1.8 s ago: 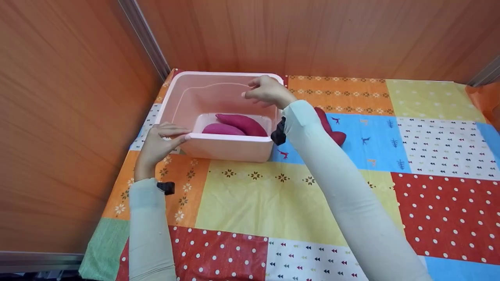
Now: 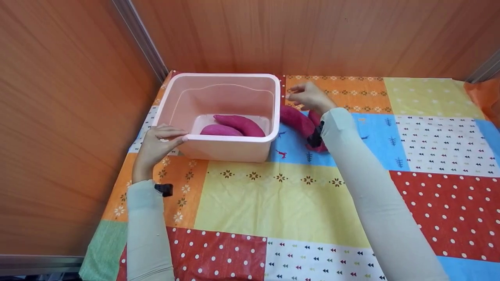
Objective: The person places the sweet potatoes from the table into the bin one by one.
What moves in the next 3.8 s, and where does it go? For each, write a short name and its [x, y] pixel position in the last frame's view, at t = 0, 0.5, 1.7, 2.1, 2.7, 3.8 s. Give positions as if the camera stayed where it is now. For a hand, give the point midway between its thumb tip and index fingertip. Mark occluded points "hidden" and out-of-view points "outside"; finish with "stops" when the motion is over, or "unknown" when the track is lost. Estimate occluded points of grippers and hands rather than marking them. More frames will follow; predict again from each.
long curved magenta sweet potato: [301, 123] [301, 123] [301, 124] [299, 128] [295, 133] [294, 132]
right hand: [284, 94] [294, 104] [297, 119] [295, 125] stops

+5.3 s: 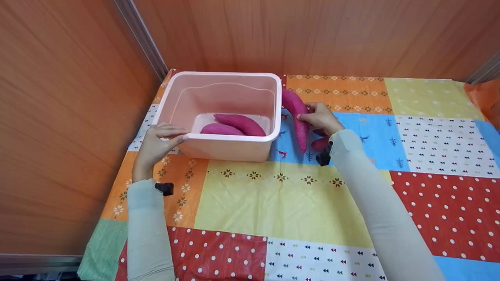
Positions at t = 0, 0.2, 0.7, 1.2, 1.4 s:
long curved magenta sweet potato: [299, 117] [299, 115] [301, 110] [303, 103] [304, 100]
right hand: [295, 111] [296, 110] [298, 105] [302, 98] [302, 95]

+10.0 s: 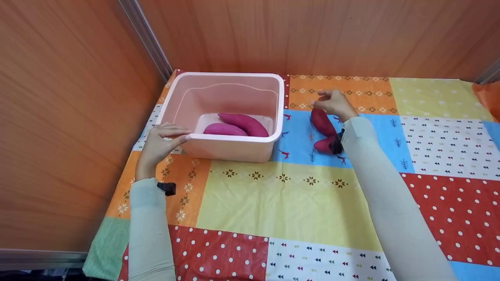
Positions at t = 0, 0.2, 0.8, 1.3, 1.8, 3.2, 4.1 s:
short dark red sweet potato: [322, 123] [322, 123] [322, 122] [322, 121] [323, 119] [318, 113] [312, 109]
right hand: [311, 98] [313, 103] [318, 110] [317, 116] [318, 113] [313, 107] [305, 104]

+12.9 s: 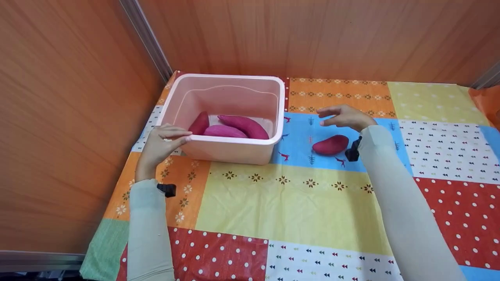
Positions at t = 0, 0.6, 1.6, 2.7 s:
right hand: [314, 118] [324, 132] [327, 142] [326, 142]

